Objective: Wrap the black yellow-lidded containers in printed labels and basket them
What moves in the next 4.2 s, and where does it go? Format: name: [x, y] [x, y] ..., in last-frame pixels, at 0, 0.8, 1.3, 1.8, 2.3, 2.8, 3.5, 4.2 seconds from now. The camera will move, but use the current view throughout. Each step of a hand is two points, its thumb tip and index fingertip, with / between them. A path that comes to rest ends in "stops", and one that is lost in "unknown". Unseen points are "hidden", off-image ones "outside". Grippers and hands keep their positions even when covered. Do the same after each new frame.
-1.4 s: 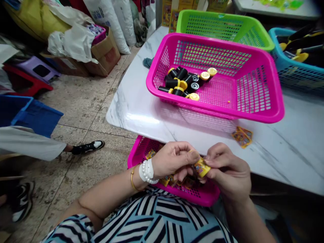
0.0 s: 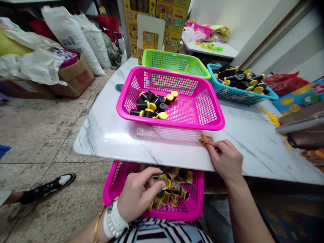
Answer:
yellow printed label sleeve: [206, 141] [181, 149] [182, 147] [172, 157] [172, 161] [167, 161] [154, 159] [150, 145]
black yellow-lidded container: [162, 116] [162, 116] [162, 116] [162, 116] [162, 116] [162, 116] [162, 116] [174, 110]
left hand: [162, 181]/[163, 176] [170, 147]/[169, 153] [177, 157]/[171, 151] [172, 159]/[169, 159] [162, 162]/[159, 162] [159, 166]/[159, 164] [149, 155]/[150, 160] [148, 144]/[148, 148]
right hand: [210, 143]/[209, 146] [185, 151]/[184, 149] [181, 149]/[183, 147] [178, 160]/[178, 149] [172, 158]/[172, 167] [168, 160]/[167, 168] [160, 154]/[162, 163] [171, 117]/[169, 108]

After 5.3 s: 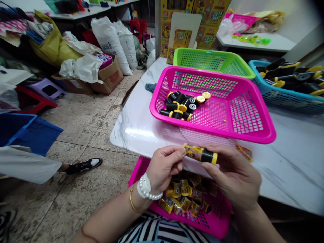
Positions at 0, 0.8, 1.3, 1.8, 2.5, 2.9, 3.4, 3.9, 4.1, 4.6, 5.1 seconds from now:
yellow printed label sleeve: [193, 153] [200, 159] [199, 162] [202, 159] [204, 160] [209, 161] [206, 164] [188, 192] [189, 190] [185, 184] hidden
black yellow-lidded container: hidden [207, 162] [205, 163] [207, 160] [207, 162] [212, 164] [208, 168] [190, 195] [191, 193] [186, 188] hidden
left hand: [189, 149]/[187, 153] [210, 167]/[207, 152] [205, 168]/[208, 158] [203, 163]/[202, 155] [209, 153]/[198, 160] [213, 153]/[204, 160] [214, 158]/[206, 160] [193, 179]/[187, 196] [189, 176]/[188, 195] [191, 176]/[186, 192] [181, 178]/[175, 169]

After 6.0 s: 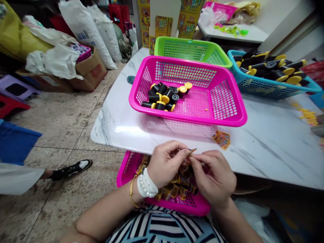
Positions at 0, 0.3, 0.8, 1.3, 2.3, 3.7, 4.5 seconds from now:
yellow printed label sleeve: [190, 153] [186, 157] [184, 155] [182, 155] [169, 152] [162, 135] [171, 136]
black yellow-lidded container: [188, 86] [188, 86] [188, 86] [188, 86] [188, 86] [204, 96] [187, 138]
left hand: [192, 151]/[191, 155] [183, 148]/[181, 150] [181, 156]/[179, 155] [178, 158]/[174, 162] [163, 154]/[159, 153] [158, 134]/[162, 136] [170, 133]/[168, 137]
right hand: [195, 157]/[194, 156] [188, 150]/[187, 156] [188, 151]/[190, 166] [184, 153]/[184, 164] [171, 152]/[170, 158] [197, 97]/[196, 85] [189, 144]/[188, 133]

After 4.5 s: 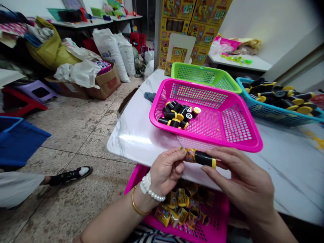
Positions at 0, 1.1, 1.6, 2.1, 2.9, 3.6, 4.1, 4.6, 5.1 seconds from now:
yellow printed label sleeve: [189, 155] [193, 173] [203, 174] [198, 173] [201, 167] [203, 184] [201, 194] [197, 197] hidden
black yellow-lidded container: [205, 159] [206, 180] [209, 179] [201, 177] [204, 169] [205, 186] [204, 198] [200, 204] hidden
left hand: [190, 152]/[185, 155] [209, 183]/[203, 169] [212, 179]/[207, 171] [204, 174]/[198, 171] [206, 173]/[200, 157] [204, 169]/[198, 176] [207, 189]/[198, 193] [206, 193]/[198, 200] [192, 192]/[190, 186]
right hand: [206, 166]/[207, 154] [208, 186]/[210, 169] [209, 184]/[212, 172] [206, 183]/[208, 174] [208, 176]/[210, 166] [210, 189]/[208, 180] [208, 199]/[210, 195] [209, 205]/[209, 199] [241, 165]/[238, 167]

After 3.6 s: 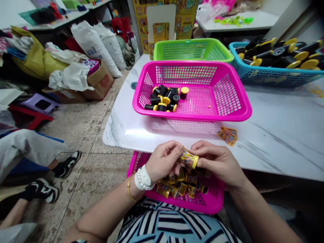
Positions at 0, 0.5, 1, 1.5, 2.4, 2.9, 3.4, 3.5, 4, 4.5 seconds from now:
yellow printed label sleeve: [188, 159] [187, 168] [184, 171] hidden hidden hidden hidden hidden hidden hidden
black yellow-lidded container: [192, 161] [190, 171] [188, 176] hidden hidden hidden hidden hidden hidden hidden
yellow printed label sleeve: hidden hidden hidden [226, 133] [188, 143] [186, 145] [189, 151] [188, 151] [175, 148] [169, 138]
left hand: [187, 146]/[186, 153] [189, 162]/[186, 168] [190, 166]/[188, 173] [181, 168]/[181, 163] [185, 145]/[180, 142] [188, 144]/[185, 148] [179, 146]/[182, 146] [179, 148]/[181, 146] [175, 150]/[175, 150] [166, 136]/[169, 139]
right hand: [195, 162]/[193, 155] [194, 171]/[194, 167] [195, 176]/[192, 171] [231, 137]/[229, 139] [191, 144]/[195, 149] [191, 143]/[191, 148] [195, 148]/[195, 158] [193, 149]/[193, 158] [182, 149]/[182, 159] [183, 95]/[180, 91]

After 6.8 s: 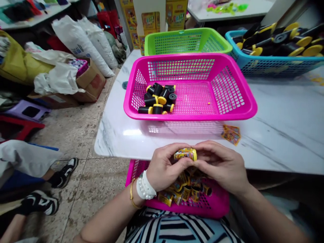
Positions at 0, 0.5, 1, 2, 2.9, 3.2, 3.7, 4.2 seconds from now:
yellow printed label sleeve: [184, 155] [186, 153] [191, 148] [199, 165] [182, 178] hidden hidden hidden
black yellow-lidded container: [190, 155] [190, 153] [197, 150] [202, 169] [185, 184] hidden hidden hidden
left hand: [193, 159]/[192, 147] [191, 158]/[195, 150] [198, 146]/[192, 146] [197, 157]/[196, 167] [191, 175]/[187, 182] [169, 168]/[161, 174] [182, 173]/[181, 174] [195, 161]/[192, 161]
right hand: [192, 162]/[193, 150] [190, 160]/[192, 152] [199, 152]/[191, 136] [204, 170]/[207, 167] [197, 183]/[192, 183] [235, 135]/[234, 133] [230, 137]/[230, 138] [233, 135]/[234, 138]

